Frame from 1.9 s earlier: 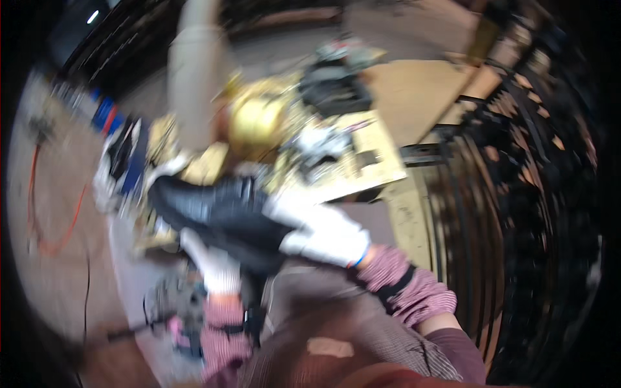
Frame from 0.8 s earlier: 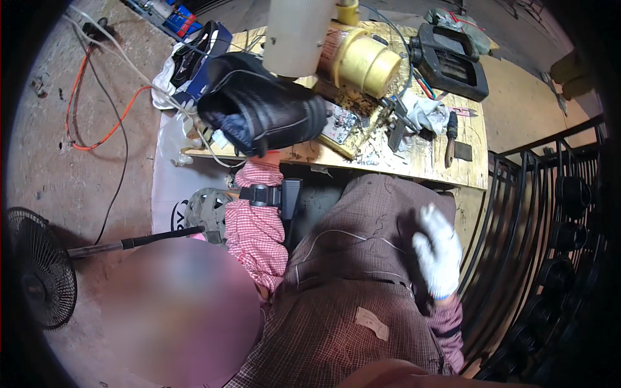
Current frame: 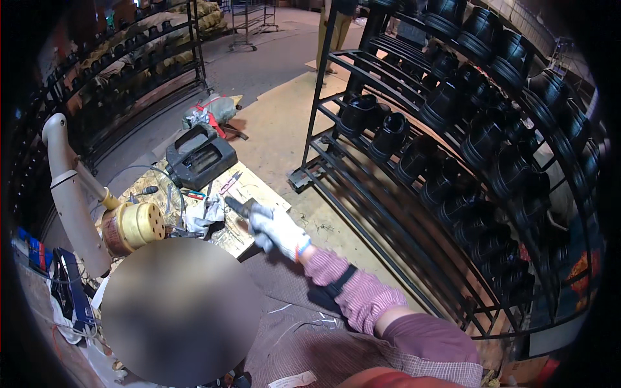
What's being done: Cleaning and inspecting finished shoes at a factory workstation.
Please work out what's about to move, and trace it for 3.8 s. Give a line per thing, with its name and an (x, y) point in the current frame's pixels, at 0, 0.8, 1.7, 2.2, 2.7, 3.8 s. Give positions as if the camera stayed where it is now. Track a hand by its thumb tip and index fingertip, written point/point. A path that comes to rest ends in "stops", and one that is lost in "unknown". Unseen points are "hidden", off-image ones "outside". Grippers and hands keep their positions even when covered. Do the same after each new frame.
black leather shoe: hidden (186, 330) (199, 330) (419, 280) (545, 229) hidden
small dark hand brush: (246, 213) (230, 338) (223, 226) stops
left hand: (253, 157)/(281, 145) (204, 366)/(213, 345) (177, 345)/(193, 324) (293, 261)/(312, 235) (281, 232)/(295, 218) (175, 350)/(200, 302)
right hand: (251, 221)/(247, 216) (258, 341)/(247, 328) (247, 254)/(236, 229) (417, 353)/(437, 324) (547, 224)/(555, 219) (281, 364)/(278, 346)

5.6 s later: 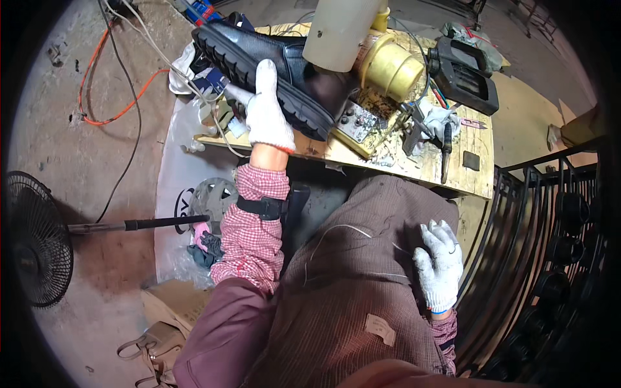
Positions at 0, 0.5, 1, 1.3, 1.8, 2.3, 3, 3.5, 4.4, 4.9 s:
black leather shoe: (277, 80) (291, 100) (279, 83) (287, 82) (290, 120) (303, 159) hidden hidden hidden hidden
left hand: (262, 63)/(229, 86) (273, 94)/(250, 105) (274, 67)/(228, 87) (281, 67)/(237, 89) (273, 122)/(239, 124) (266, 154)/(295, 139) unknown
right hand: (420, 251)/(427, 231) (359, 173)/(339, 142) (402, 261)/(401, 252) (419, 257)/(423, 234) (349, 219)/(321, 198) (405, 273)/(413, 247) (407, 264)/(412, 238) (383, 276)/(375, 250) unknown

